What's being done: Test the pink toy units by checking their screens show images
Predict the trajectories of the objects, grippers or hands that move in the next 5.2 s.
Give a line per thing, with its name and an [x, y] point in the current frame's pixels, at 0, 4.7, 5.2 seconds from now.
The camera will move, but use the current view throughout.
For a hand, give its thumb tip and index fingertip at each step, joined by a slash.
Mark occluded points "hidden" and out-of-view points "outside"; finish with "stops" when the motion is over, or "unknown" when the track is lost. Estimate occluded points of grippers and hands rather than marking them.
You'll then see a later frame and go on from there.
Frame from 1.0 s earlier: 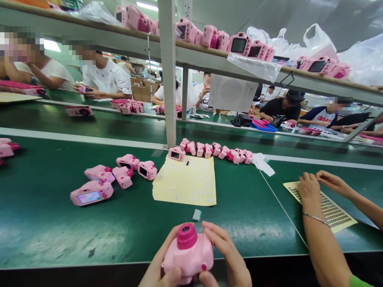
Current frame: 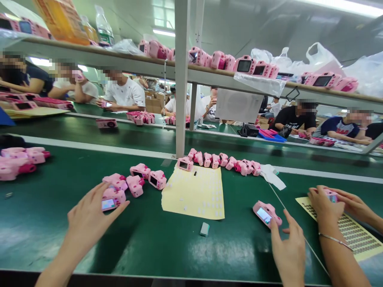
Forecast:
pink toy camera: [157, 179] hidden [239, 131]

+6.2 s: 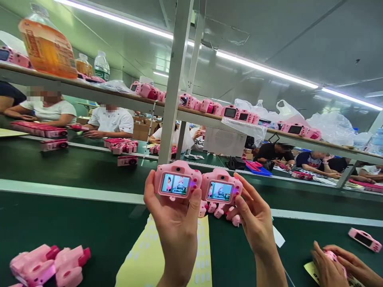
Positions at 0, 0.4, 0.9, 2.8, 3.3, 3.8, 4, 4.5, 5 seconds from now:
pink toy camera: [178, 182] [178, 182] [181, 184] [142, 273] [148, 278] outside stops
pink toy camera: [220, 188] [222, 189] [224, 189] [193, 280] outside outside outside outside outside
small grey-green block: outside outside outside outside outside outside outside [182, 260] [182, 260]
left hand: [200, 186]/[156, 169] [199, 187]/[156, 170] [200, 191]/[158, 171] [157, 246]/[150, 234] [153, 271]/[146, 254] outside outside outside outside
right hand: [235, 194]/[235, 175] [235, 195]/[237, 175] [238, 196]/[239, 176] [205, 278]/[205, 264] outside outside outside outside outside

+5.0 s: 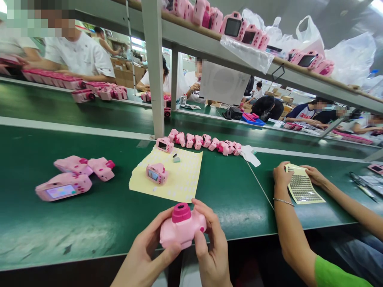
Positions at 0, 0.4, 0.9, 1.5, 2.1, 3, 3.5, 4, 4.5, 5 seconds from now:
left hand: [176, 237]/[176, 209] [176, 235]/[177, 209] [182, 234]/[177, 210] [175, 232]/[172, 212] [173, 236]/[173, 211] [183, 238]/[175, 210] [179, 243]/[177, 211] [184, 243]/[179, 210] [180, 240]/[175, 208] [180, 239]/[171, 210]
right hand: [195, 230]/[194, 209] [194, 232]/[193, 210] [197, 225]/[195, 202] [191, 228]/[192, 202] [191, 229]/[191, 210] [192, 229]/[194, 213] [199, 228]/[197, 210] [192, 235]/[193, 214] [194, 231]/[192, 211] [194, 231]/[191, 210]

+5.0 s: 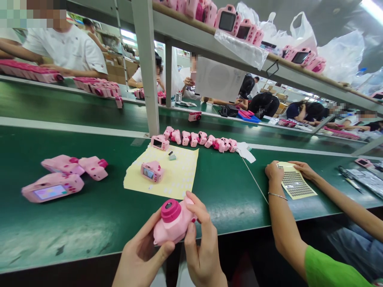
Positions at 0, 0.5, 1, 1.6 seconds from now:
pink toy camera: [174, 222] [175, 217] [168, 214] [165, 214]
left hand: [175, 235]/[166, 207] [170, 226]/[169, 205] [160, 222]/[159, 204] [156, 219]/[157, 206]
right hand: [190, 227]/[185, 206] [203, 220]/[200, 198] [213, 205]/[205, 193] [218, 190]/[213, 202]

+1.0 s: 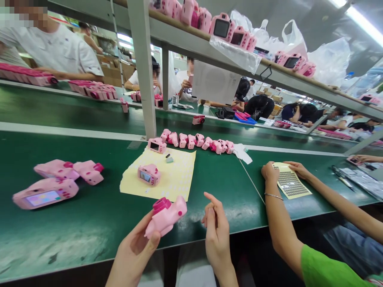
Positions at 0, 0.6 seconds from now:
right hand: [210, 207]/[203, 195] [216, 192]/[211, 204]

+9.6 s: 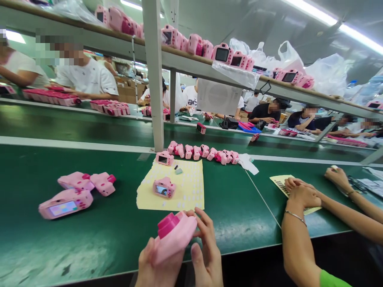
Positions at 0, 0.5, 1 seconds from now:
pink toy camera: [174, 237] [184, 178] [196, 153]
left hand: [153, 227]/[176, 220] [179, 180]/[199, 169] [206, 161]/[213, 148]
right hand: [195, 246]/[192, 217] [196, 188]/[195, 179] [212, 151]/[206, 141]

